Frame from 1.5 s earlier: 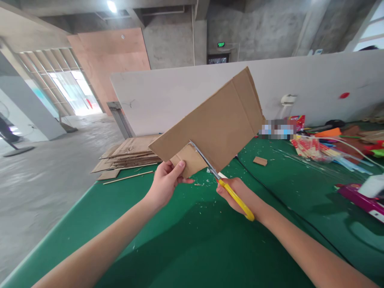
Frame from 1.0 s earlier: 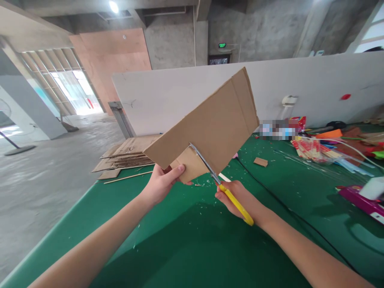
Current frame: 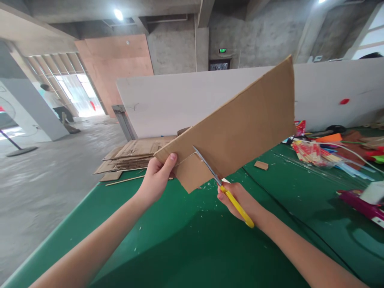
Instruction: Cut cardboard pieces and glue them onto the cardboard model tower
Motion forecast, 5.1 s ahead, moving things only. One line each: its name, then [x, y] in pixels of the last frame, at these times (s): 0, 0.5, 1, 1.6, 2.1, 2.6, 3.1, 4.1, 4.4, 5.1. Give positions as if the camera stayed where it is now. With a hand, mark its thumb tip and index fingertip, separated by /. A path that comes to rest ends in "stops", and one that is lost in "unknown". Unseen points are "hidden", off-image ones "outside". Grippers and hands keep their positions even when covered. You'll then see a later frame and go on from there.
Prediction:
large cardboard sheet: [237, 126] [234, 128] [232, 126] [233, 128] [234, 130] [234, 129] [234, 130] [237, 126] [235, 127] [159, 81]
red and yellow scissors: [221, 185] [221, 186] [220, 186] [219, 187] [220, 187] [220, 187] [219, 187] [218, 189] [217, 188] [211, 191]
square cardboard piece: [193, 173] [193, 174] [193, 174] [192, 178] [194, 180] [195, 180] [193, 180] [191, 183] [190, 182] [146, 140]
left hand: [176, 155]/[180, 158] [177, 156]/[180, 154] [187, 164]/[183, 153] [187, 165]/[185, 154] [187, 163]/[182, 152] [189, 166]/[184, 155] [188, 164]/[187, 157] [185, 168]/[185, 159] [185, 167]/[185, 159] [143, 131]/[142, 127]
right hand: [213, 193]/[224, 199] [213, 192]/[224, 199] [213, 195]/[224, 200] [213, 195]/[222, 199] [214, 194]/[225, 200] [214, 197]/[222, 200] [213, 194]/[222, 200] [212, 200]/[223, 203] [211, 196]/[224, 203] [209, 200]/[220, 195]

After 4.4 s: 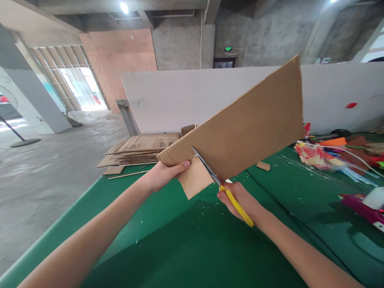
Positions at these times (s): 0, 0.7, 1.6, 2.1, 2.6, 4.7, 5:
large cardboard sheet: [242, 126] [170, 77] hidden hidden [166, 64] [200, 116] [117, 113]
red and yellow scissors: [220, 186] [214, 188] [207, 183] [229, 186] [230, 182] stops
square cardboard piece: [195, 178] [152, 135] hidden hidden [111, 132] [195, 202] [195, 202]
left hand: [190, 163]/[190, 155] [150, 125]/[149, 121] unknown
right hand: [214, 193]/[226, 200] [211, 197]/[222, 193] [215, 186]/[215, 188] [203, 184]/[198, 186] [352, 108]/[307, 109] [224, 162]/[217, 150] [205, 175]/[201, 178]

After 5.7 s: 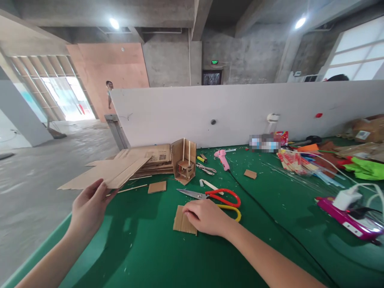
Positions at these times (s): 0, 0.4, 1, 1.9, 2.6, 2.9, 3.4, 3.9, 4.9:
large cardboard sheet: [109, 172] [109, 199] [110, 204] [112, 211] stops
red and yellow scissors: [210, 199] [210, 199] [210, 199] [210, 199] [211, 204] [209, 204] [217, 186] [208, 198] [207, 200]
square cardboard piece: [183, 221] [183, 221] [183, 221] [183, 221] [188, 215] [179, 189] [155, 165] [181, 178] [183, 184]
left hand: [109, 184]/[107, 181] [107, 222]/[107, 215] unknown
right hand: [189, 213]/[185, 218] [186, 223]/[187, 220] [187, 220]/[187, 219] [189, 217]/[188, 218] [217, 202]/[220, 199] [223, 210]/[221, 203] [209, 191]/[221, 199] [201, 201]/[205, 207] [201, 199]/[207, 213]

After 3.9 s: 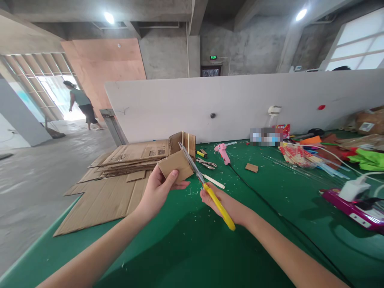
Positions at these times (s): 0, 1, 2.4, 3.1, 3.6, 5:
red and yellow scissors: [206, 185] [208, 185] [207, 187] [206, 188] [220, 172] [226, 171]
square cardboard piece: [176, 166] [181, 171] [169, 163] [168, 164] [177, 171] [190, 171]
left hand: [178, 170]/[174, 166] [180, 173]/[178, 171] [170, 163]/[168, 159] [168, 163]/[167, 160] [175, 173]/[175, 169] [190, 180]/[190, 182]
right hand: [199, 192]/[204, 199] [199, 190]/[206, 205] [200, 197]/[208, 202] [202, 201]/[206, 205] [219, 175]/[206, 187] [208, 177]/[211, 181]

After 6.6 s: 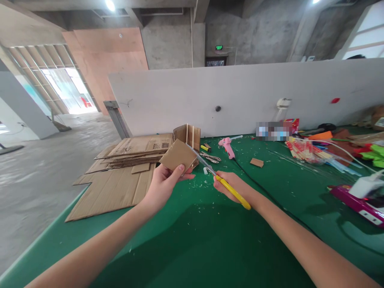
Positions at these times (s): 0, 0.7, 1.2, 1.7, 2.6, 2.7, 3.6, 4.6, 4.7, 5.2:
square cardboard piece: [178, 157] [178, 158] [178, 159] [183, 162] [184, 164] [183, 164] [195, 171] [178, 157] stops
left hand: [186, 165]/[186, 163] [185, 167]/[186, 166] [183, 168]/[186, 166] [188, 172]/[190, 171] [190, 173]/[191, 174] [189, 173]/[190, 174] [200, 180]/[198, 180] [185, 163]/[182, 158] [185, 162]/[183, 157] [188, 162]/[190, 163]
right hand: [208, 187]/[218, 186] [209, 186]/[218, 189] [209, 187]/[223, 193] [209, 186]/[222, 192] [209, 187]/[223, 195] [208, 187]/[222, 195] [214, 174]/[221, 192] [214, 175]/[206, 184] [211, 178]/[206, 188] [204, 188]/[207, 190]

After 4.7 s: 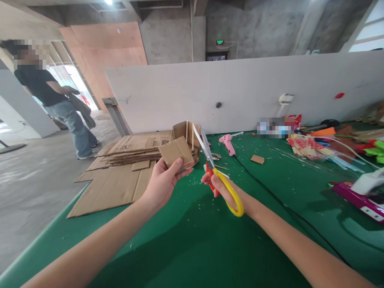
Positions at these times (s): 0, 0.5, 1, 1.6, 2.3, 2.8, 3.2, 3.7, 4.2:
red and yellow scissors: [214, 170] [211, 176] [212, 177] [211, 177] [209, 175] [209, 175] [216, 168] [213, 174] [214, 175]
square cardboard piece: [176, 153] [179, 153] [180, 154] [180, 155] [180, 152] [185, 155] [152, 138] [172, 156] [170, 151]
left hand: [184, 158]/[182, 154] [187, 159]/[189, 160] [190, 159]/[190, 161] [189, 161]/[191, 165] [189, 158]/[190, 163] [194, 162]/[194, 165] [164, 146]/[163, 139] [176, 162]/[175, 164] [175, 158]/[172, 155]
right hand: [210, 175]/[205, 185] [203, 185]/[207, 187] [203, 186]/[214, 189] [205, 185]/[213, 189] [201, 183]/[212, 191] [201, 178]/[212, 192] [210, 173]/[209, 184] [207, 182]/[211, 186] [212, 184]/[212, 191]

